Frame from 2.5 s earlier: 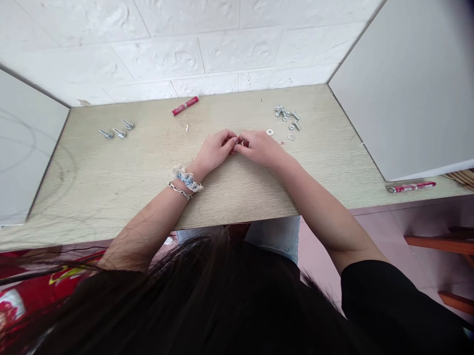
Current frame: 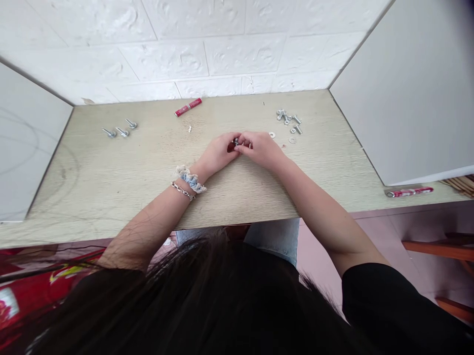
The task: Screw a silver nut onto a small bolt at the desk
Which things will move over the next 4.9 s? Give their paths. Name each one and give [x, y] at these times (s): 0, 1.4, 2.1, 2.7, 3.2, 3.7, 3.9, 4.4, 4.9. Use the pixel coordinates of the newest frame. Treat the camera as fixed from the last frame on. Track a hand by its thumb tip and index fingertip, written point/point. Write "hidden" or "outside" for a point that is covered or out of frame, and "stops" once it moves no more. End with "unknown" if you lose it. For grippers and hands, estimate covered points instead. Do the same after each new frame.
left hand: [236, 151]/[244, 143] [235, 144]/[244, 135] [236, 145]/[240, 135] [237, 150]/[246, 142] [238, 151]/[245, 149] [239, 148]/[245, 143] [242, 148]/[246, 136] [243, 151]/[247, 130] [244, 150]/[246, 135]
right hand: [238, 148]/[238, 149] [233, 146]/[236, 149] [239, 139]/[238, 145] [238, 146]/[237, 150] [238, 150]/[238, 157] [240, 142]/[238, 150] [239, 139]/[239, 143] [235, 139]/[237, 142] [235, 134]/[239, 140]

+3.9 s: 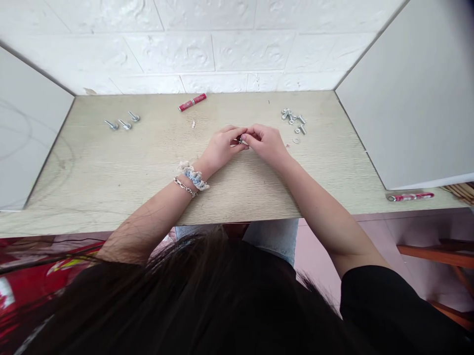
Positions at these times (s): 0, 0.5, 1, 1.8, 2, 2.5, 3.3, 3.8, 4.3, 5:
small silver bolt: [241, 139] [243, 139] [243, 140] [241, 137] [239, 134] [242, 138] [234, 128] [243, 135] stops
silver nut: [242, 139] [243, 140] [243, 140] [241, 138] [239, 135] [242, 140] [234, 130] [243, 137] stops
left hand: [245, 146]/[250, 134] [246, 149]/[251, 128] [247, 148]/[250, 133] [246, 144]/[243, 133] [243, 141]/[240, 131] [250, 146]/[245, 133] [241, 136]/[237, 122] [248, 143]/[247, 129] [250, 146]/[249, 131] [246, 143]/[247, 129]
right hand: [243, 137]/[242, 141] [239, 136]/[241, 140] [239, 132]/[243, 138] [244, 124]/[247, 139] [246, 120]/[241, 137] [259, 110]/[250, 125] [258, 113]/[259, 130] [250, 117]/[243, 139] [257, 111]/[257, 130] [250, 117]/[244, 136]

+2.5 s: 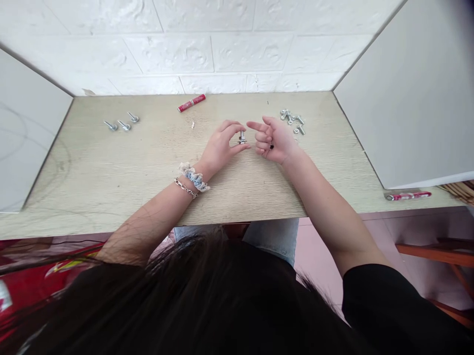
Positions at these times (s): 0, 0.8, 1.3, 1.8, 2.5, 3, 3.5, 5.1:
small silver bolt: [241, 138] [233, 129] [242, 136] [244, 138] [242, 137] [241, 136] [242, 140] hidden
silver nut: [241, 140] [233, 131] [242, 138] [244, 140] [242, 138] [241, 138] [243, 141] hidden
left hand: [249, 146]/[244, 133] [240, 136]/[236, 122] [248, 143]/[246, 129] [250, 146]/[248, 131] [246, 143]/[246, 129] [243, 143]/[246, 129] [244, 147]/[250, 128] [236, 144]/[240, 144]
right hand: [259, 110]/[249, 126] [257, 113]/[258, 130] [250, 117]/[243, 139] [257, 112]/[257, 130] [249, 117]/[243, 136] [249, 123]/[244, 131] [240, 135]/[245, 136] [164, 138]/[171, 143]

